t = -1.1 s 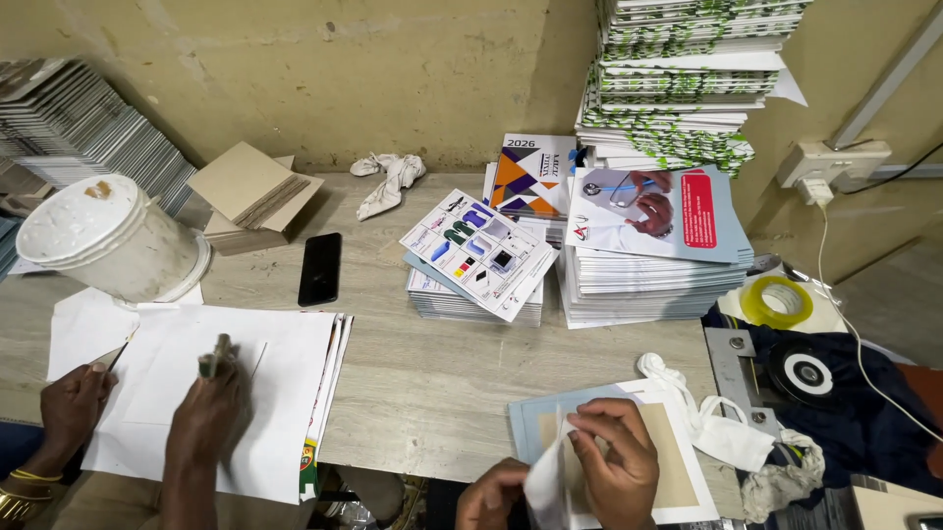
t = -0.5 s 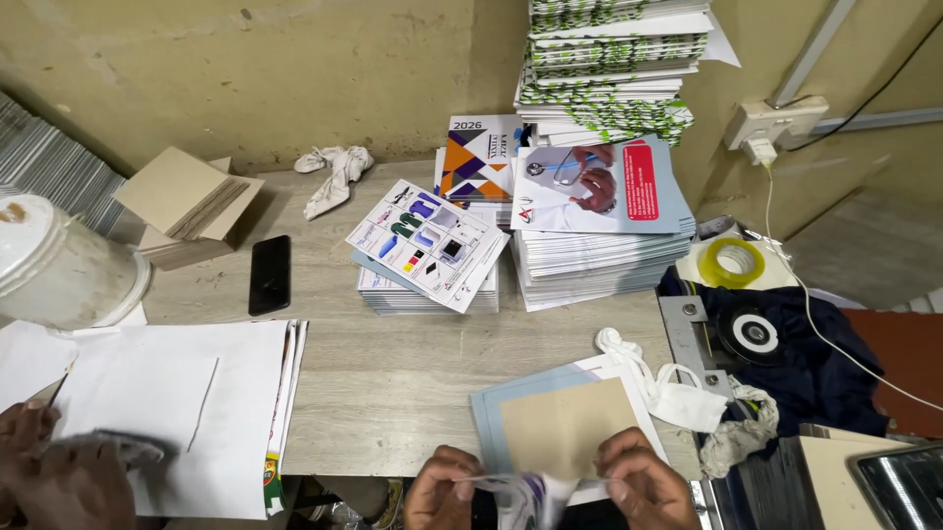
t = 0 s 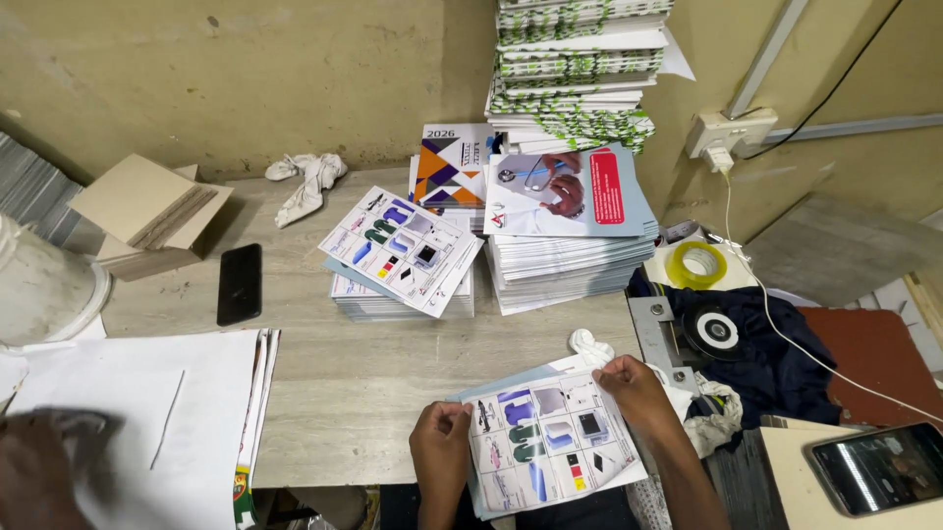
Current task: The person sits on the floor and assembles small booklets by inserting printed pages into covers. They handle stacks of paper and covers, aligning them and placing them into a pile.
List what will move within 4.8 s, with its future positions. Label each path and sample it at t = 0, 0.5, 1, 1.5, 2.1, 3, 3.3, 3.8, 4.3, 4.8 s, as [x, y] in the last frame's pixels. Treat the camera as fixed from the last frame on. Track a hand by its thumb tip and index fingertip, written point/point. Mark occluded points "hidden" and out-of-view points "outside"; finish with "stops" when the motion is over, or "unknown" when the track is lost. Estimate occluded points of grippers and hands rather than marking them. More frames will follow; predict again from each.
printed product catalogue sheet: [551, 439] [552, 455] [547, 469] [566, 488] [571, 496] [546, 495] [545, 499] [543, 500] [506, 470] [512, 442]
left hand: [467, 409]/[469, 419] [466, 416]/[467, 421] [452, 435]/[451, 418] [464, 449]/[474, 464] [471, 458]/[478, 451] [441, 455]/[456, 453] [436, 459]/[446, 453] [435, 462]/[444, 456] [391, 453]/[405, 453] [620, 451]/[589, 393]
right hand: [597, 374]/[601, 383] [604, 387]/[610, 379] [617, 394]/[607, 380] [632, 398]/[623, 389] [640, 406]/[632, 396] [630, 414]/[626, 403] [627, 415]/[622, 405] [631, 415]/[619, 406] [602, 491]/[588, 495] [584, 483]/[567, 502]

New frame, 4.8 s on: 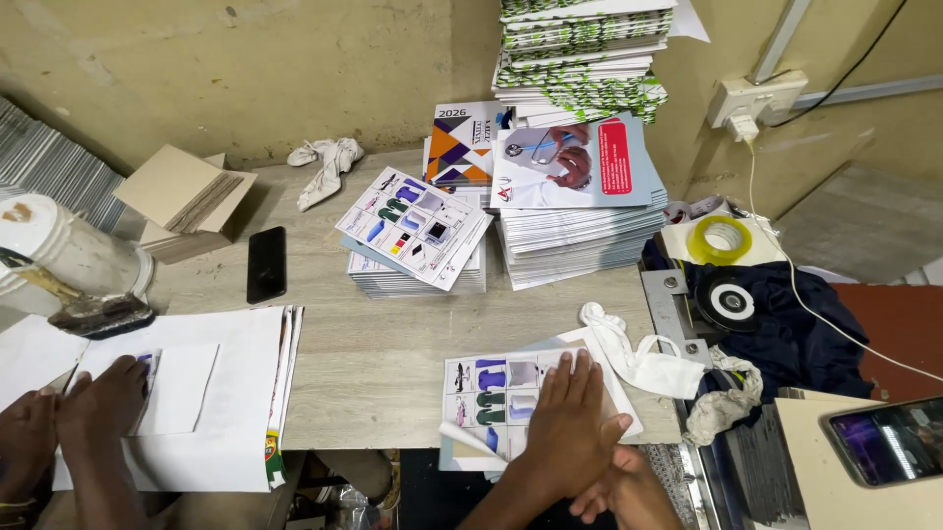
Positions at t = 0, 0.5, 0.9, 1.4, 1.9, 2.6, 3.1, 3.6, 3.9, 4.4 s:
printed product catalogue sheet: [519, 406] [526, 412] [514, 415] [518, 416] [523, 391] [521, 389] [522, 390] [531, 393] [521, 393] [536, 395]
white cloth mask with loops: [644, 358] [644, 358] [644, 358] [644, 358] [595, 332] [525, 384] [460, 414] [595, 403] [549, 365] [390, 328]
left hand: [621, 413]/[594, 359] [502, 374]/[470, 341] [592, 413]/[572, 365] [461, 422]/[436, 393] [460, 394]/[460, 400] [462, 396]/[460, 404] [463, 395]/[462, 405] [474, 390]/[460, 389] [600, 448]/[553, 381] [591, 449]/[577, 401]
right hand: [590, 447]/[573, 465] [583, 453]/[570, 466] [589, 463]/[577, 467] [591, 467]/[586, 484] [610, 358]/[601, 329] [563, 436]/[557, 430] [500, 449]/[497, 445] [657, 399]/[658, 392] [593, 400]/[597, 400] [456, 353]/[456, 354]

